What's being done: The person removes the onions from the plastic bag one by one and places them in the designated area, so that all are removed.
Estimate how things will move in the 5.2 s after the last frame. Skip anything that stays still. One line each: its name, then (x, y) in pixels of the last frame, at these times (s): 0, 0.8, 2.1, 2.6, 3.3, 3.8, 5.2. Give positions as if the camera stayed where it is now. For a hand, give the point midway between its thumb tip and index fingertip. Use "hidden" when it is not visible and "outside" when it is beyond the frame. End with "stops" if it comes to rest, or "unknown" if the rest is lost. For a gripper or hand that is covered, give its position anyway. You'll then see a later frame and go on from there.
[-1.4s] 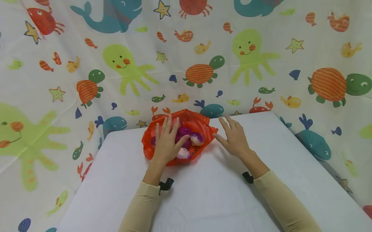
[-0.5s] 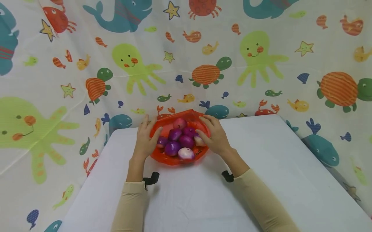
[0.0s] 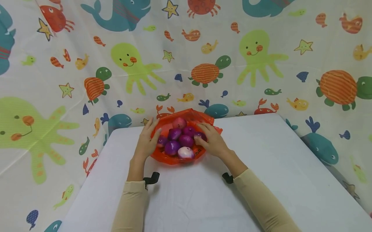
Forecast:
purple onion with a pale patch: (199, 138) (199, 139) (199, 143) (199, 141) (200, 131) (219, 118) (246, 119)
right hand: (193, 131) (194, 138) (195, 144) (194, 142) (195, 131) (214, 118) (242, 117)

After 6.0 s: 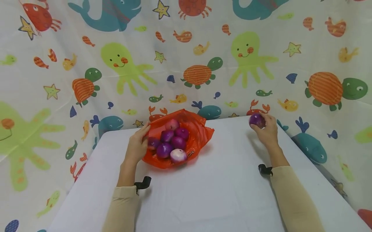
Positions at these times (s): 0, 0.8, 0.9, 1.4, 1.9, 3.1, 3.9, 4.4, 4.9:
purple onion with a pale patch: (257, 121) (261, 127) (261, 127) (265, 130) stops
right hand: (254, 119) (259, 124) (259, 124) (264, 127) (266, 127) (266, 117) (240, 110) (224, 113) (212, 114)

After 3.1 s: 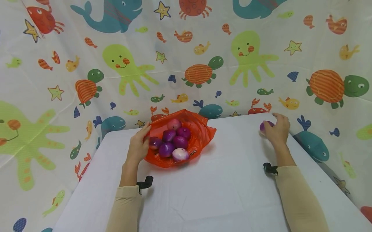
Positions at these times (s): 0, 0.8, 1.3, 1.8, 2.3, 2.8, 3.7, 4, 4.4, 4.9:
right hand: (268, 116) (241, 109) (225, 112) (213, 113) (204, 116) (194, 123) (180, 140) (175, 145) (172, 149) (171, 153)

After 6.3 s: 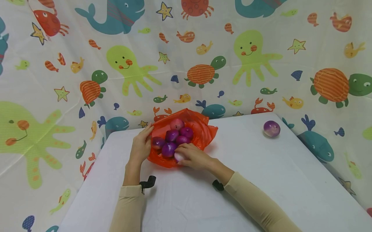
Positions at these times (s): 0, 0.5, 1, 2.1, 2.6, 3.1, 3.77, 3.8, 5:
pale white-pink onion: (181, 156) (181, 154) (181, 152) (200, 133) (210, 124) (218, 122) (228, 121) (228, 121) (239, 122)
right hand: (172, 158) (173, 156) (174, 155) (192, 134) (202, 126) (211, 122) (220, 121) (221, 121) (233, 121)

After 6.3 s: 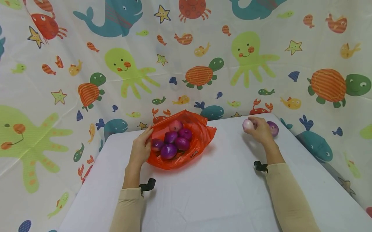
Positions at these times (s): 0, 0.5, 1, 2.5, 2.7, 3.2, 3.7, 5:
pale white-pink onion: (249, 126) (250, 128) (251, 129) (252, 131) stops
right hand: (245, 124) (245, 126) (245, 128) (247, 129) (247, 129) (244, 128) (237, 121) (216, 121)

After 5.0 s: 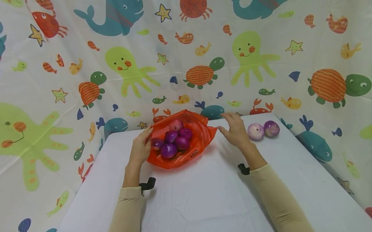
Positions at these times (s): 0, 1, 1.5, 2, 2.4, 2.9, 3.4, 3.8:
right hand: (216, 121) (197, 128) (187, 132) (182, 135) (179, 137) (178, 137) (177, 139) (176, 141)

